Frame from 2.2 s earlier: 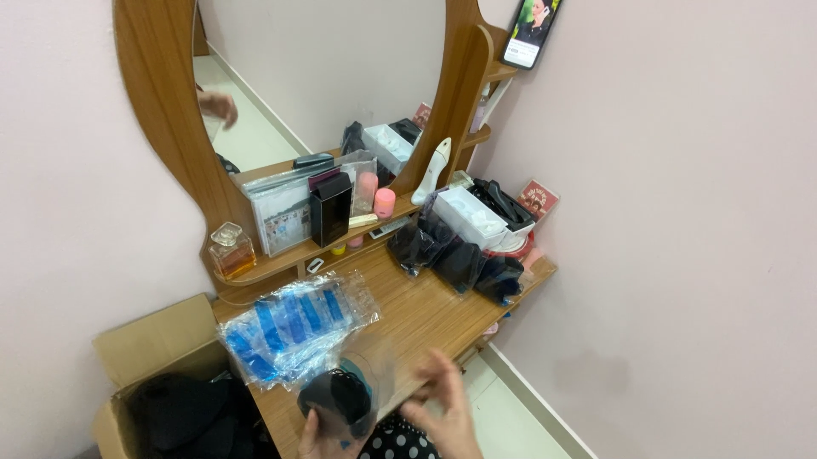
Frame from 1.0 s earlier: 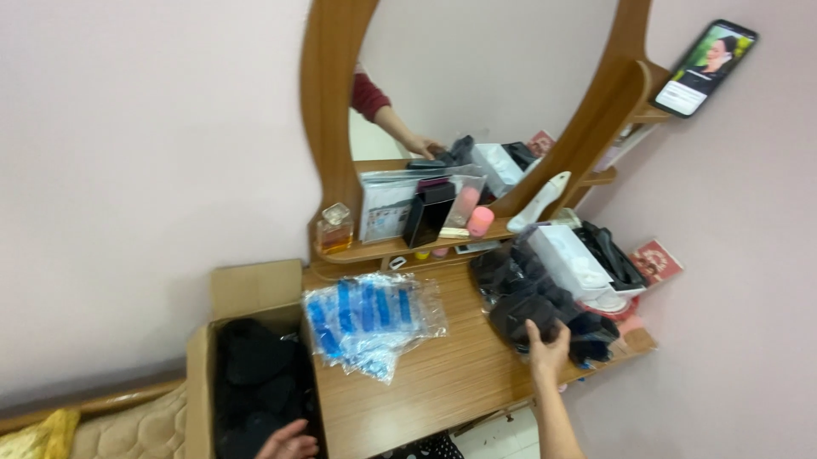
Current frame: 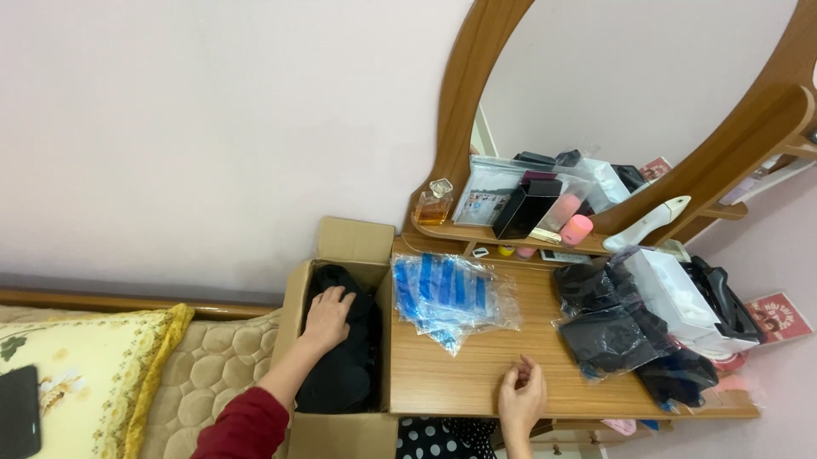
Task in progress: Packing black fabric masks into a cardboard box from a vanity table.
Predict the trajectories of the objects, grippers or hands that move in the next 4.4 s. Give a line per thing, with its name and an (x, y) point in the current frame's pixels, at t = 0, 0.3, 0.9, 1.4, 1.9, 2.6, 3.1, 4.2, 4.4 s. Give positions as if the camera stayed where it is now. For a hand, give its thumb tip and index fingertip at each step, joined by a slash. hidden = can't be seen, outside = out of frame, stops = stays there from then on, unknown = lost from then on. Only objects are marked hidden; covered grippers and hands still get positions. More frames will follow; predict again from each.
stack of black fabric masks: (337, 296) (337, 296) (333, 293) (333, 294) (337, 290) (473, 338) (501, 359) (481, 368) (534, 360)
left hand: (342, 322)/(352, 294) (336, 323)/(350, 296) (332, 319)/(352, 290) (330, 314)/(362, 289) (334, 295)/(353, 267) (456, 367)/(456, 327) (479, 383)/(491, 330) (481, 395)/(492, 351) (487, 391)/(466, 333)
right hand: (515, 372)/(522, 357) (512, 374)/(518, 358) (510, 377)/(513, 363) (511, 377)/(513, 365) (512, 377)/(511, 366) (469, 368)/(474, 343) (497, 382)/(505, 359) (484, 386)/(494, 363) (532, 378)/(542, 370)

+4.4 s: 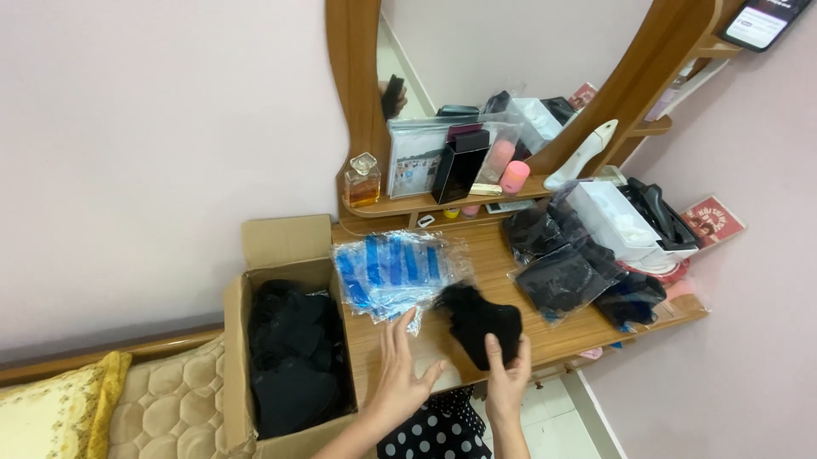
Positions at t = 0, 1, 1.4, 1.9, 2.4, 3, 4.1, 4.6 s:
stack of black fabric masks: (483, 325) (413, 334) (411, 332) (410, 333) (408, 336) (393, 332) (407, 335) (405, 335)
black fabric mask: hidden hidden hidden hidden (432, 334) (474, 330) stops
left hand: (447, 364)/(415, 312) (425, 344)/(429, 335) (422, 343)/(429, 335) (422, 343)/(428, 339) (425, 355)/(425, 339) (404, 343)/(404, 329) (420, 351)/(418, 333) (421, 354)/(422, 338)
right hand: (489, 339)/(498, 328) (444, 349)/(459, 320) (441, 348)/(457, 322) (439, 351)/(444, 344) (458, 345)/(462, 345) (493, 336)/(497, 334) (477, 340)/(479, 329) (442, 339)/(448, 312)

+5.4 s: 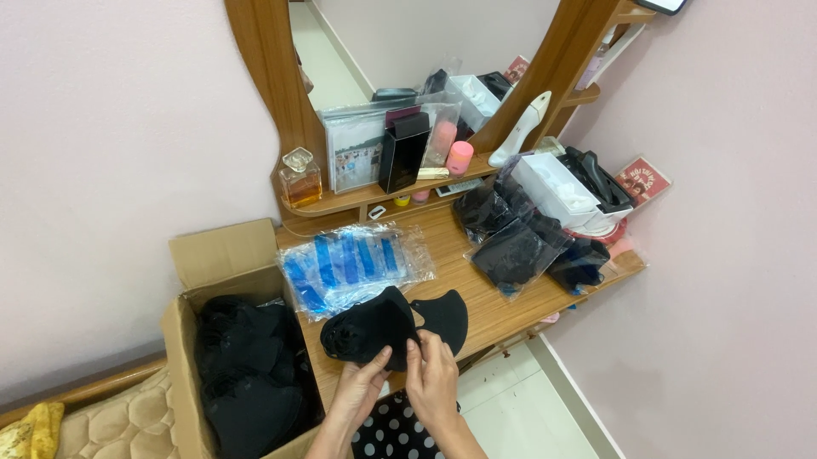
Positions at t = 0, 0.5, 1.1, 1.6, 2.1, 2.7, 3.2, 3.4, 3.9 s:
black fabric mask: (392, 326) (440, 310) (440, 319) (439, 318) (439, 318) (447, 317) stops
right hand: (413, 345)/(415, 340) (458, 322)/(459, 321) (455, 331)/(467, 315) (453, 332)/(459, 317) (452, 332)/(457, 318) (447, 331)/(441, 322) (411, 339)/(422, 307) (409, 343)/(411, 328) (405, 345)/(405, 336)

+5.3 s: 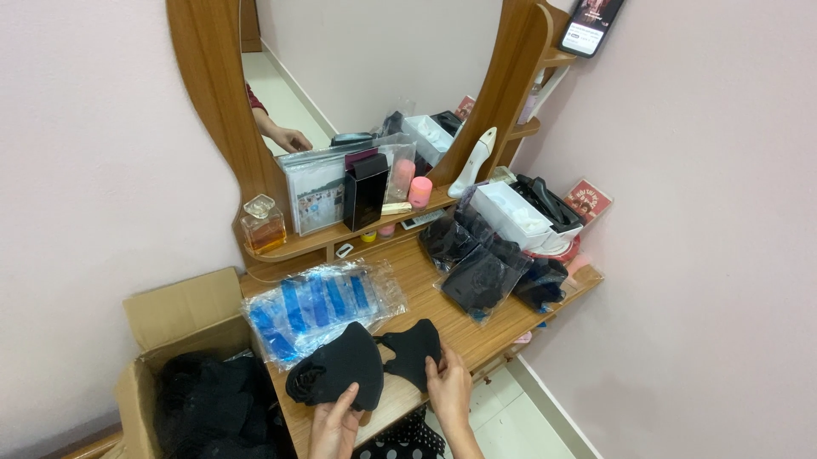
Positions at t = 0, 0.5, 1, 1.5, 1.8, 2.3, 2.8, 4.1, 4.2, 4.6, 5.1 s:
black fabric mask: hidden hidden hidden hidden hidden hidden (368, 365) (412, 353) stops
right hand: (428, 358)/(439, 340) (424, 359)/(431, 344) (425, 359)/(431, 344) (428, 356)/(433, 343) (405, 365)/(401, 348) (388, 371)/(390, 343) (377, 387)/(381, 376) (432, 362)/(438, 351) (430, 363)/(440, 347) (427, 363)/(434, 347) (427, 363)/(433, 347)

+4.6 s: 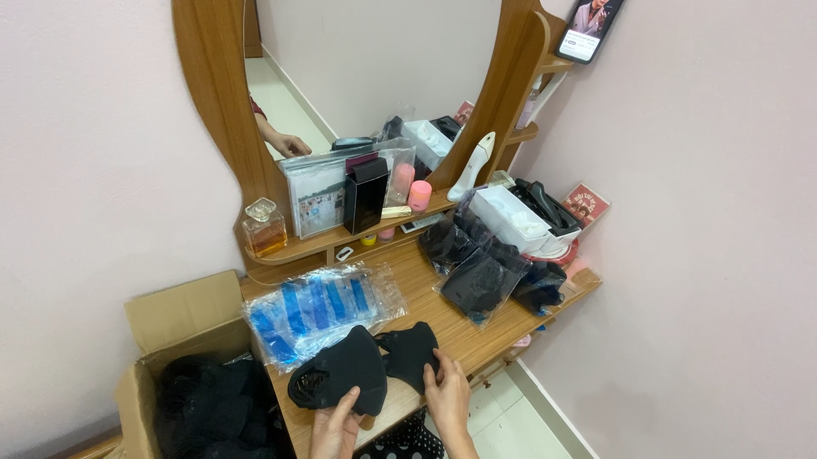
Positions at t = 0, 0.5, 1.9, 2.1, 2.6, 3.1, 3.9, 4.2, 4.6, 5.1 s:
black fabric mask: hidden hidden (369, 364) (367, 366) (364, 365) (406, 347) (411, 353) stops
right hand: (427, 365)/(433, 350) (427, 365)/(433, 349) (376, 386)/(380, 361) (379, 383)/(384, 364) (387, 378)/(386, 375) (424, 361)/(426, 356) (428, 362)/(438, 349) (415, 367)/(426, 351) stops

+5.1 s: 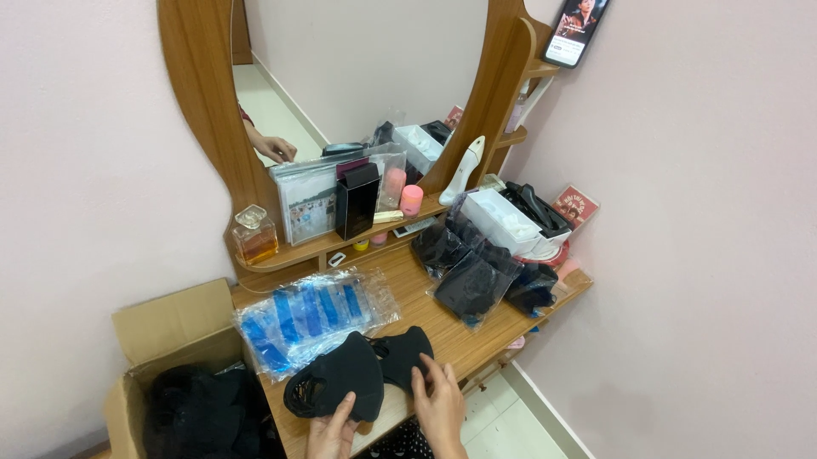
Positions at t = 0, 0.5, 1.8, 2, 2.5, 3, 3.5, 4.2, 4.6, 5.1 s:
right hand: (412, 370)/(418, 356) (368, 394)/(381, 359) (424, 364)/(423, 364) (423, 367)/(426, 361) (423, 370)/(430, 359) (417, 373)/(430, 356) (416, 375)/(425, 359) (416, 373)/(423, 358) (390, 384)/(386, 368) (371, 400)/(373, 382)

